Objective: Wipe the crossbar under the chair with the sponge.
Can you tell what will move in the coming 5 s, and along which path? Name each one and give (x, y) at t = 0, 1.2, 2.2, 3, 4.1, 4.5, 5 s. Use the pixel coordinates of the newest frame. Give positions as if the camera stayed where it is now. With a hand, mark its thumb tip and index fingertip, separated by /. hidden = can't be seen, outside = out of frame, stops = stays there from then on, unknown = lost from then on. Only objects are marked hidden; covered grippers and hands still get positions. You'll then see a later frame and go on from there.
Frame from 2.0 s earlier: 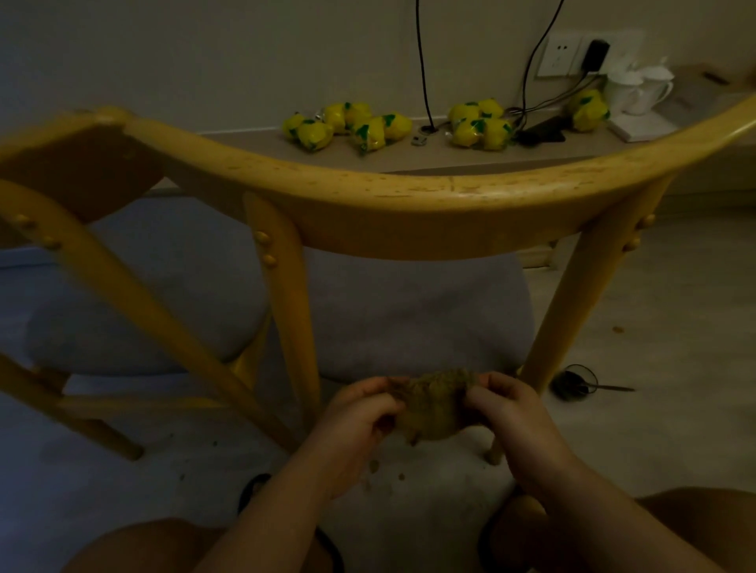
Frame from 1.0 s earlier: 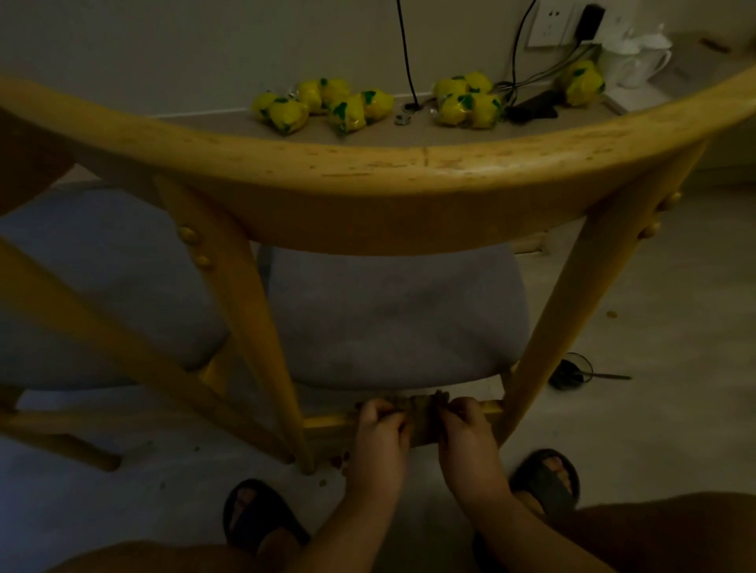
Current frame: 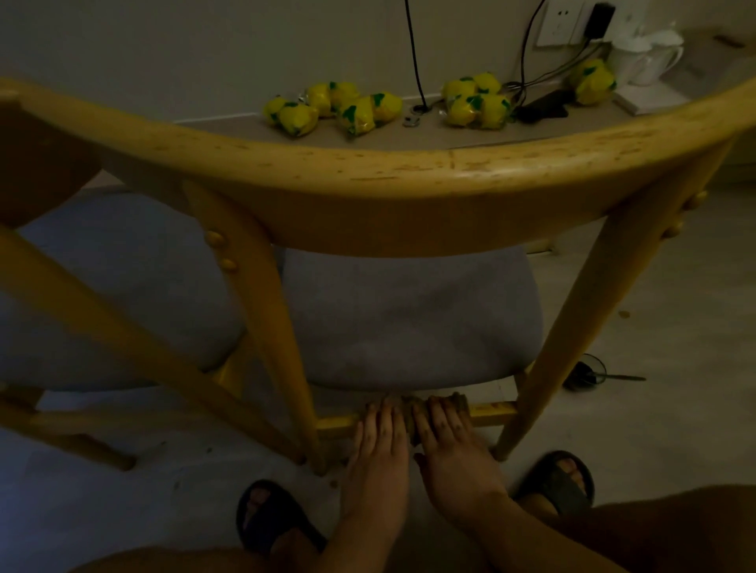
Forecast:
worn olive-brown sponge: (428, 417) (476, 412) (483, 409) (488, 408) (476, 411) (450, 413) (442, 414)
left hand: (397, 458)/(393, 423) (395, 440)/(391, 390) (400, 440)/(395, 391) (403, 452)/(391, 396) (407, 451)/(389, 395) (381, 448)/(377, 399) (383, 449)/(373, 399)
right hand: (415, 445)/(419, 395) (450, 441)/(455, 388) (447, 430)/(456, 385) (462, 444)/(467, 385) (473, 456)/(461, 387) (448, 463)/(436, 392) (445, 463)/(425, 396)

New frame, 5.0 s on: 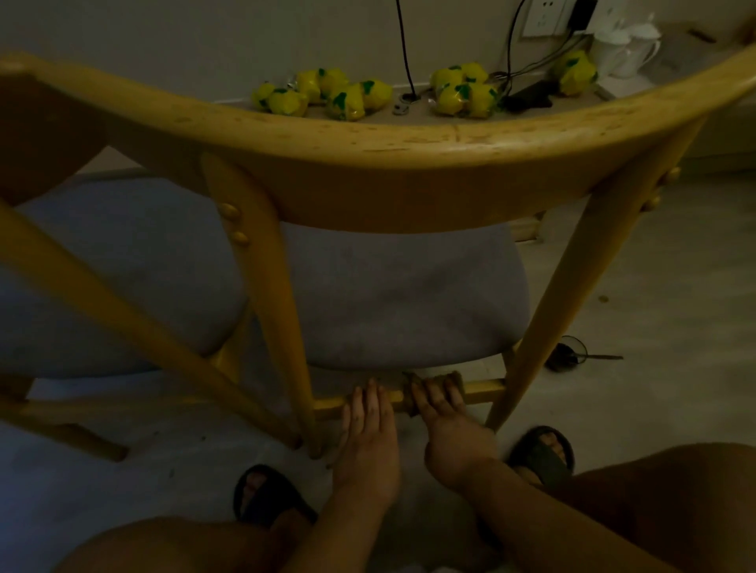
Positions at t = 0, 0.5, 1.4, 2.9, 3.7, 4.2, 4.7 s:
worn olive-brown sponge: (435, 392) (435, 391) (411, 393) (389, 395) (401, 394) (364, 396) (345, 399)
left hand: (379, 426)/(369, 380) (379, 434)/(358, 382) (376, 430)/(356, 383) (341, 435)/(337, 386) (385, 417)/(384, 373) (375, 430)/(377, 390) (375, 441)/(362, 380)
right hand: (438, 438)/(418, 376) (444, 435)/(420, 375) (418, 437)/(394, 380) (398, 437)/(373, 385) (447, 427)/(426, 374) (451, 433)/(429, 382) (444, 436)/(428, 383)

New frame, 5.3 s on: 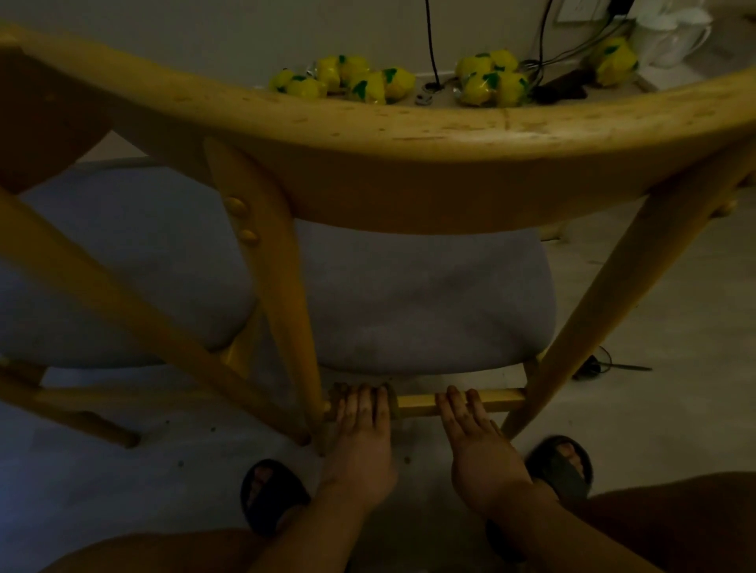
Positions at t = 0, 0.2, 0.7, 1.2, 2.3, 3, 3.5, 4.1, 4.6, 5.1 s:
worn olive-brown sponge: (364, 402) (354, 400) (355, 399) (360, 400) (367, 404) (356, 402) (357, 401) (443, 395) (387, 400) (385, 404)
left hand: (392, 442)/(378, 381) (373, 441)/(359, 382) (377, 441)/(360, 383) (390, 437)/(369, 380) (367, 434)/(367, 385) (349, 437)/(363, 404) (340, 435)/(361, 407) (452, 421)/(459, 405) (385, 431)/(399, 401) (356, 409)/(347, 423)
right hand: (461, 447)/(444, 390) (462, 445)/(443, 388) (463, 447)/(444, 389) (462, 446)/(445, 388) (465, 451)/(445, 390) (465, 443)/(444, 386) (468, 442)/(444, 387) (505, 435)/(497, 382) (465, 422)/(471, 379) (411, 387)/(429, 381)

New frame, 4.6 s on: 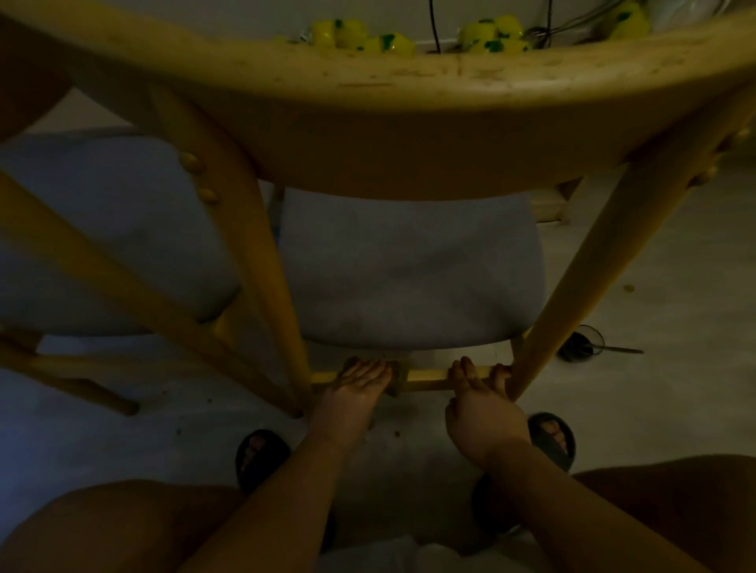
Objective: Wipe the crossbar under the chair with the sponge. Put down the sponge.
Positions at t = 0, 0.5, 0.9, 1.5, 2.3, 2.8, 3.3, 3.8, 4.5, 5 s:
worn olive-brown sponge: (374, 375) (372, 379) (370, 382) (323, 473) hidden hidden hidden hidden hidden hidden
left hand: (372, 404)/(386, 376) (343, 383)/(335, 396) (364, 378)/(359, 381) (304, 408)/(308, 374) unknown
right hand: (450, 398)/(458, 357) (398, 363)/(418, 358) (393, 370)/(393, 377) (337, 423)/(310, 439) unknown

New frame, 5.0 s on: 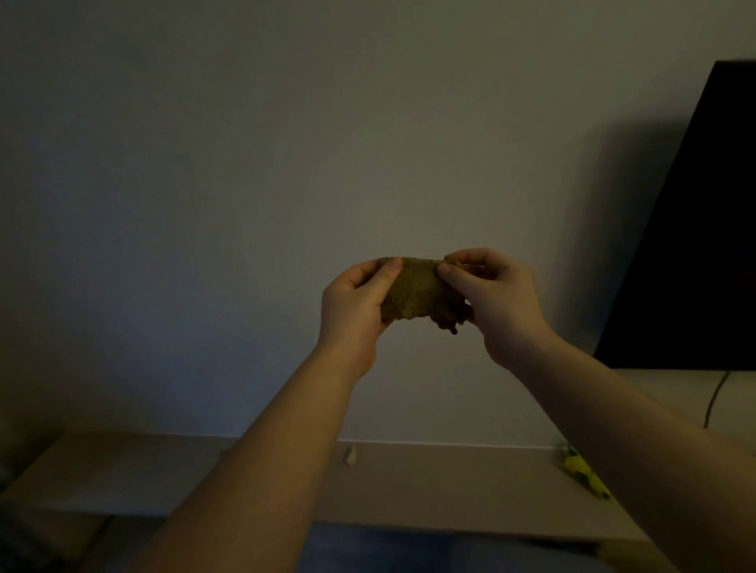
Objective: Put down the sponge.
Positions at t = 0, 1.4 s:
worn olive-brown sponge: (421, 291) (394, 429)
left hand: (396, 262)/(396, 261) (385, 420)/(386, 418)
right hand: (441, 265)/(445, 264) (407, 421)/(405, 418)

